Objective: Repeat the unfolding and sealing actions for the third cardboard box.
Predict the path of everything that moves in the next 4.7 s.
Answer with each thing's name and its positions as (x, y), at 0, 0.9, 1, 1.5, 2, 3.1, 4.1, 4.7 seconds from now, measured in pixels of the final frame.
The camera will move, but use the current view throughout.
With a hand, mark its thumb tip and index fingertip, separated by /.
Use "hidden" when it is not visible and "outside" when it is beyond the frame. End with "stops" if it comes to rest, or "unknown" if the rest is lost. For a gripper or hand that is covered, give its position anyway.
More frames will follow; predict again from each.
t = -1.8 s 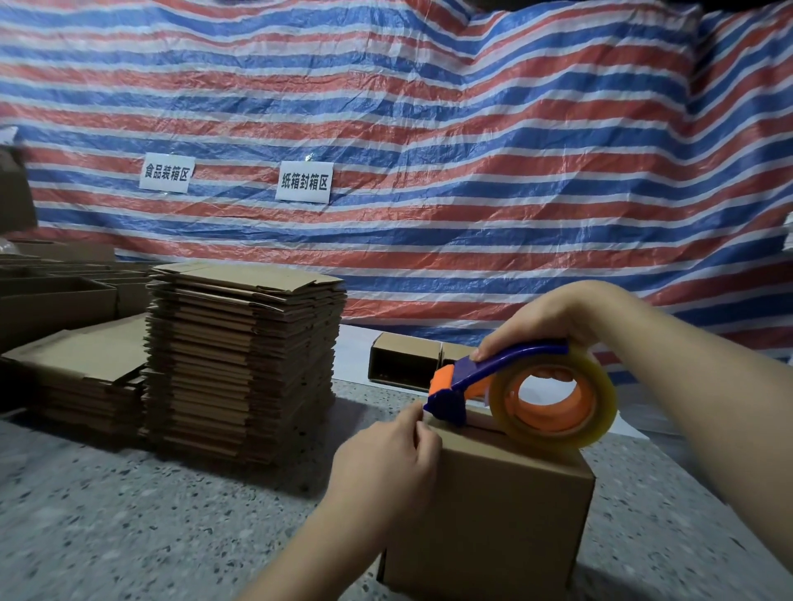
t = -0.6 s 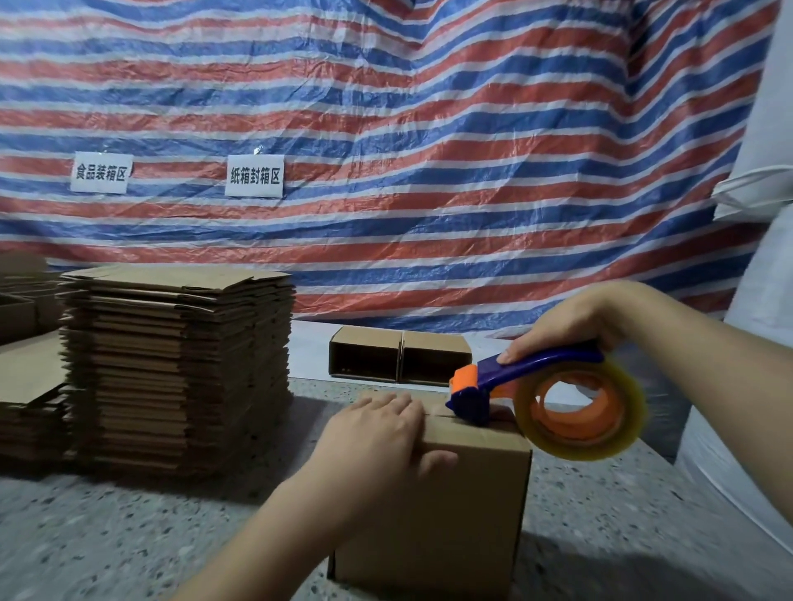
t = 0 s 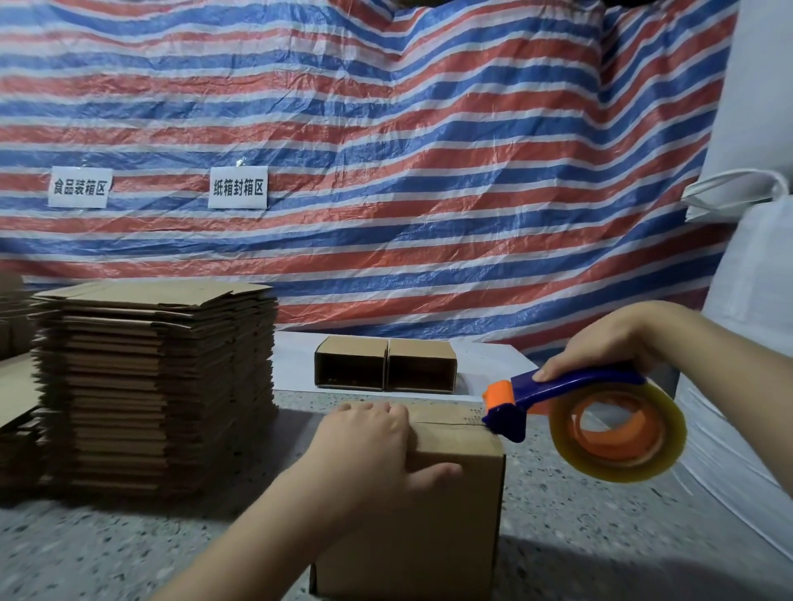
blue and orange tape dispenser: (589, 415) (608, 439) (598, 429) (562, 462) (556, 473) (584, 495) stops
left hand: (458, 464)/(394, 441) (515, 476)/(493, 412) (516, 475)/(493, 415) (517, 475)/(498, 409) (518, 477)/(500, 409) (513, 469)/(495, 408) (496, 439)/(484, 437) (327, 414)/(345, 408)
right hand: (534, 385)/(564, 405) (544, 424)/(593, 425) (529, 419)/(580, 413) (553, 454)/(576, 436) (534, 481)/(570, 491) (491, 438)/(467, 469) (480, 461)/(469, 435) (481, 432)/(469, 450)

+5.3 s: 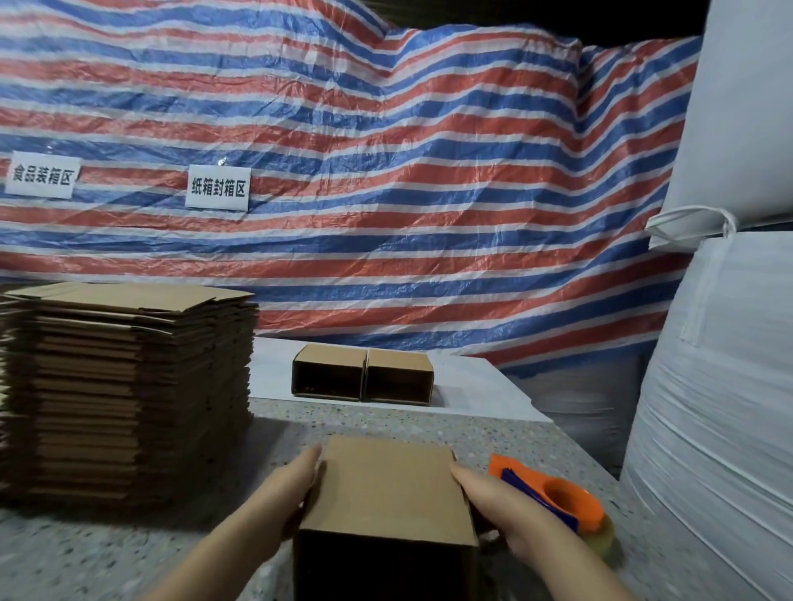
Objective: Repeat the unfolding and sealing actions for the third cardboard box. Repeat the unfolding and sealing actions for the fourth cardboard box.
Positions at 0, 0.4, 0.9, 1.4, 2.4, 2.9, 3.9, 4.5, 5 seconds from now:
small cardboard box: (387, 520) (390, 530) (389, 505) (474, 344) (467, 379) (458, 374) stops
small cardboard box: (130, 296) (130, 296) (130, 296) (130, 296) (130, 296) (130, 296) (169, 305) (315, 231) (389, 288)
left hand: (323, 443)/(325, 477) (313, 498)/(318, 504) (314, 480)/(320, 479) (447, 341)/(429, 316) (442, 371)/(436, 357) (417, 287)/(386, 306) (205, 322)/(187, 321) (268, 135)/(280, 145) (295, 158)/(310, 183)
right hand: (443, 452)/(440, 494) (450, 477)/(437, 503) (466, 495)/(453, 497) (508, 331)/(500, 344) (493, 370)/(497, 375) (460, 286)/(465, 301) (409, 243)/(427, 269) (405, 170)/(452, 172) (493, 164)/(473, 202)

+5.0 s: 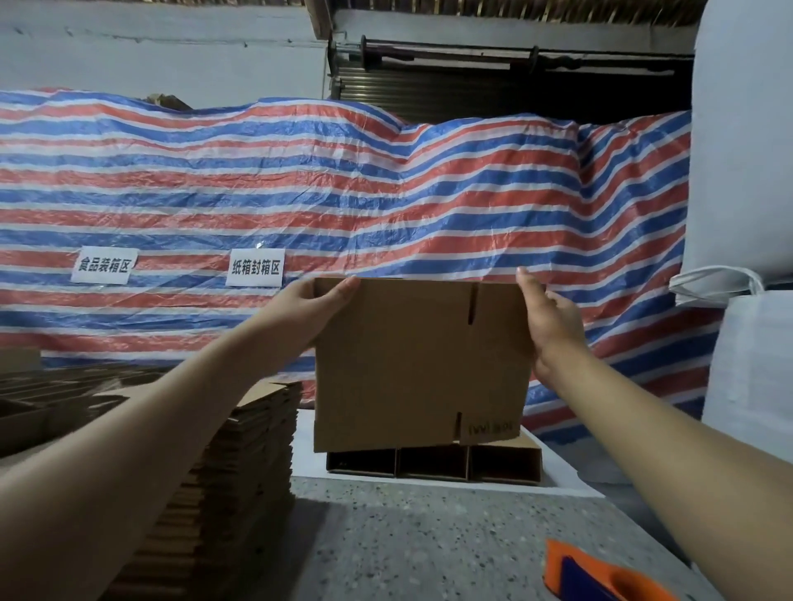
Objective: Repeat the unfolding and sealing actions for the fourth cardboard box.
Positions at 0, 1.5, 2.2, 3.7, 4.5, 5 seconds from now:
small cardboard box: (421, 362) (433, 576) (448, 599) (453, 595) (451, 600) outside
left hand: (360, 277)/(367, 291) (386, 476)/(390, 493) (362, 464)/(407, 483) (393, 514)/(405, 529) (378, 474)/(422, 517) (403, 514)/(412, 509)
right hand: (525, 265)/(508, 295) (516, 471)/(508, 486) (515, 471)/(480, 498) (519, 512)/(500, 507) (507, 509)/(495, 535) (510, 506)/(485, 527)

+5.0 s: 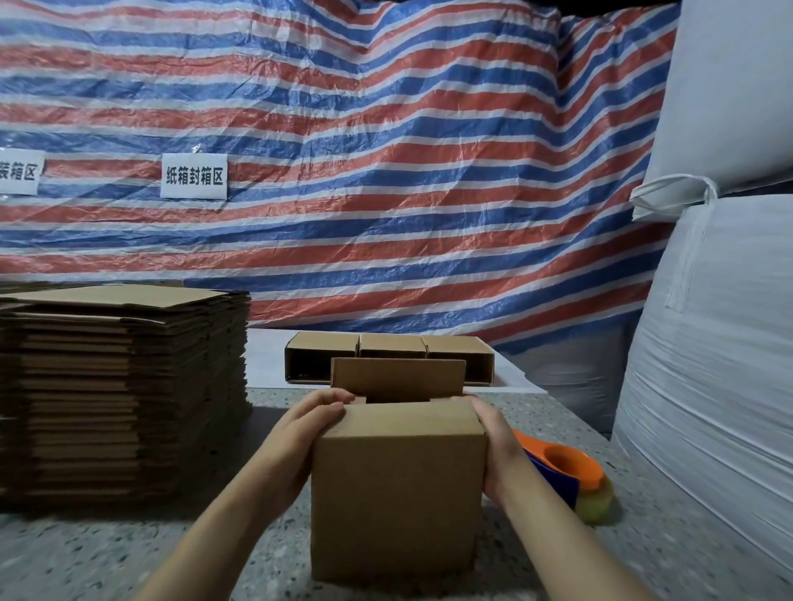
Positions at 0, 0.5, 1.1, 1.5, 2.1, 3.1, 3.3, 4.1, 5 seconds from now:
blue and orange tape dispenser: (564, 475) (564, 475) (564, 475) (564, 475) (564, 475) (523, 446) (519, 374) (432, 346) (413, 344)
left hand: (349, 400)/(359, 397) (350, 404)/(339, 357) (343, 405)/(341, 400) (344, 406)/(342, 399) (444, 441)/(432, 403) (444, 440)/(434, 403) (443, 440)/(432, 403) (346, 330)/(381, 366) (372, 345)/(383, 351)
right hand: (458, 392)/(432, 410) (448, 394)/(432, 382) (460, 397)/(441, 399) (456, 397)/(442, 398) (482, 380)/(451, 389) (512, 445)/(540, 463) (516, 352)/(524, 385) (442, 304)/(449, 340) (428, 306)/(436, 341)

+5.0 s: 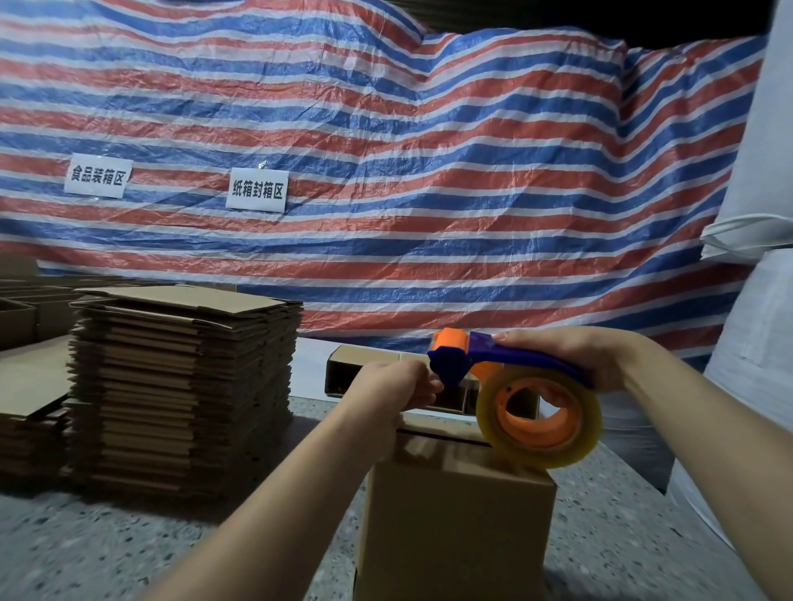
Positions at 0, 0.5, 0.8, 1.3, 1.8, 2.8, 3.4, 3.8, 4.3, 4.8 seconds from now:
blue and orange tape dispenser: (520, 393) (524, 398) (534, 395) (511, 401) (496, 403) (504, 411) (507, 410) (515, 410) (595, 416) (641, 443)
small cardboard box: (456, 518) (456, 518) (456, 518) (456, 518) (456, 518) (458, 509) (455, 504) (458, 512) (461, 506) (475, 513)
left hand: (431, 373)/(443, 381) (399, 388)/(408, 396) (376, 383)/(392, 388) (363, 398)/(365, 430) (372, 407)/(362, 436) (379, 418)/(361, 450) (400, 413)/(408, 402) (456, 485)/(418, 428) (452, 482)/(411, 433) (498, 499)/(450, 391)
right hand: (496, 340)/(496, 375) (490, 350)/(504, 379) (499, 362)/(509, 382) (465, 374)/(496, 385) (458, 376)/(492, 389) (458, 380)/(486, 391) (461, 377)/(485, 389) (457, 377)/(483, 387) (532, 391)/(562, 407) (547, 412)/(571, 427)

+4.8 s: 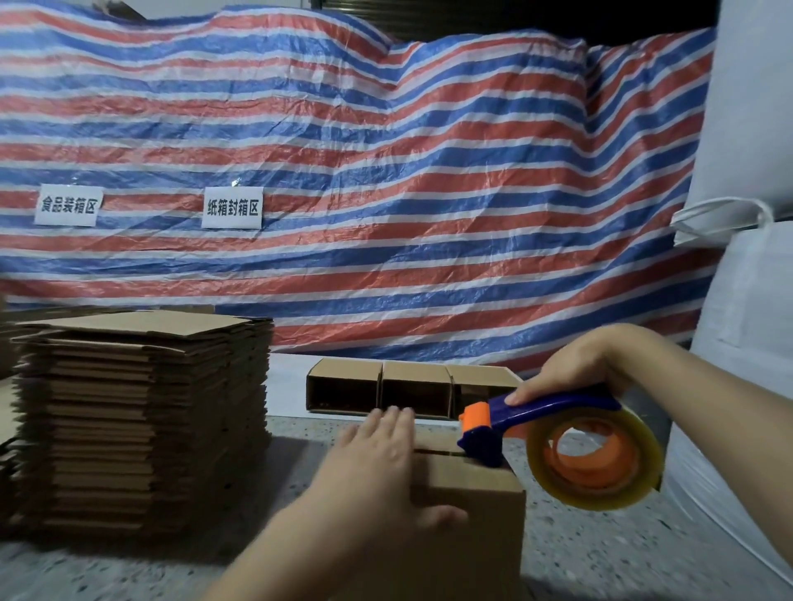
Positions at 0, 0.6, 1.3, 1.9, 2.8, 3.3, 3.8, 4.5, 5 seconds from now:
blue and orange tape dispenser: (567, 442) (634, 441) (636, 465) (643, 527) (613, 550) stops
left hand: (463, 509)/(414, 398) (481, 506)/(444, 444) (530, 508)/(508, 442) (530, 506)/(514, 449) (528, 504)/(516, 445) (528, 502)/(515, 442) (528, 500)/(515, 437) (525, 504)/(517, 444) (520, 503)/(512, 431)
right hand: (509, 412)/(543, 424) (570, 409)/(599, 425) (570, 426)/(603, 449) (597, 528)/(633, 507) (548, 431)/(521, 499) (507, 471)/(494, 490) (506, 472)/(476, 491) unknown

